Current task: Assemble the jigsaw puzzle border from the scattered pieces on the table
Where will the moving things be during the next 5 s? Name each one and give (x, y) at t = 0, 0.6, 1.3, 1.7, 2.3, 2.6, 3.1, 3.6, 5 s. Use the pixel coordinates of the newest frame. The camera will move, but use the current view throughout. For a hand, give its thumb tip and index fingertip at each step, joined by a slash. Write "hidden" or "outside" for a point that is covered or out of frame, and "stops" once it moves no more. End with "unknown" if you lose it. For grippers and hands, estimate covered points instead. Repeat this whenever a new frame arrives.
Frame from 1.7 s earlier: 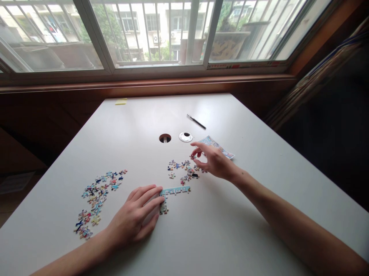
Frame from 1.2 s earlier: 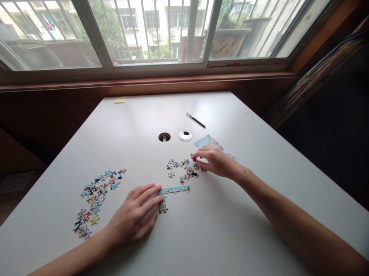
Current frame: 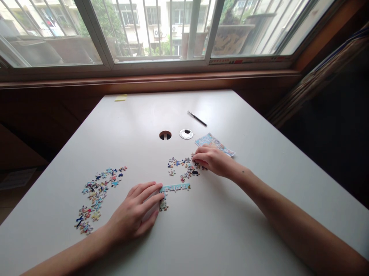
right hand: (197, 159)/(194, 164) (196, 157)/(193, 161) (196, 159)/(193, 159) (199, 156)/(196, 157) (202, 155)/(198, 156) (202, 155)/(198, 157) (202, 156)/(198, 157) (201, 156)/(199, 157) (209, 156)/(205, 158)

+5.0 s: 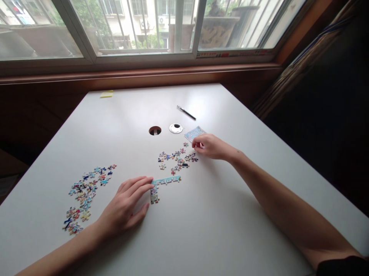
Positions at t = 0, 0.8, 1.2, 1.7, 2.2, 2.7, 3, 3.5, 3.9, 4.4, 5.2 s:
right hand: (198, 148)/(195, 150) (205, 169)/(210, 168) (207, 169)/(214, 172) (203, 169)/(220, 175) (203, 168)/(221, 174) (203, 168)/(220, 175) (203, 168)/(220, 174) (202, 169)/(221, 174) (202, 169)/(220, 174) (201, 169)/(220, 174) (205, 167)/(221, 174)

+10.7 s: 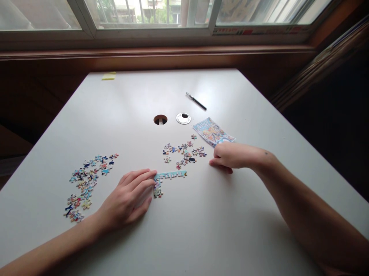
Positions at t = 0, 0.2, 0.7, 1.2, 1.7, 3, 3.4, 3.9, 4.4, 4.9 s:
green, black and white jigsaw edge piece: (200, 151) (200, 151) (200, 151) (200, 151) (200, 151) hidden (199, 152) (198, 152) (197, 153) (158, 198)
right hand: (212, 164)/(232, 172) (212, 164)/(232, 173) (212, 164)/(232, 172) (211, 164)/(232, 173) (211, 164)/(232, 173) (197, 153)/(191, 151) (200, 151)/(202, 154) (202, 155)/(198, 154) (200, 155)/(200, 155) (166, 197)/(165, 201)

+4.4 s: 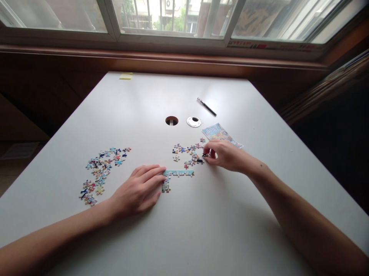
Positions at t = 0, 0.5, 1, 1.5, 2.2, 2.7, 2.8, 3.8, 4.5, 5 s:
green, black and white jigsaw edge piece: (205, 155) (166, 193) (163, 197) (162, 197) (164, 196) (169, 196) stops
red-patterned jigsaw edge piece: hidden hidden hidden hidden hidden hidden hidden (189, 155) (166, 204) (166, 201)
left hand: (156, 191)/(166, 181) (157, 191)/(167, 183) (157, 192)/(167, 185) (157, 192)/(166, 185) (158, 192)/(166, 184) (158, 192)/(167, 183) (157, 192)/(167, 183) (157, 193)/(168, 182) (160, 210)/(169, 204) (157, 205)/(165, 204)
right hand: (208, 157)/(208, 158) (175, 192)/(173, 196) (175, 200)/(166, 200) (175, 198)/(165, 199) (176, 196)/(171, 198) (197, 157)/(197, 158) (205, 143)/(204, 145) (190, 157)/(191, 156) (172, 209)/(172, 203) (171, 203)/(172, 205)

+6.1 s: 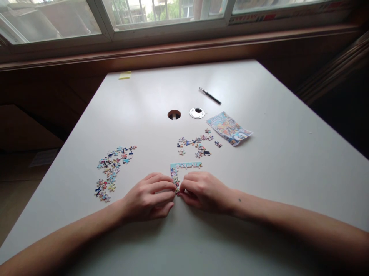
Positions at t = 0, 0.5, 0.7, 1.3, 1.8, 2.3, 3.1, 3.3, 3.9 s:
left hand: (170, 201)/(178, 198) (170, 199)/(178, 199) (168, 199)/(178, 198) (174, 194)/(176, 176) (173, 193)/(176, 178) (170, 193)/(176, 177) stops
right hand: (182, 192)/(185, 195) (188, 196)/(188, 198) (191, 194)/(186, 197) (191, 168)/(188, 170) (210, 171)/(203, 169) (211, 176)/(211, 179) (208, 180)/(217, 184) stops

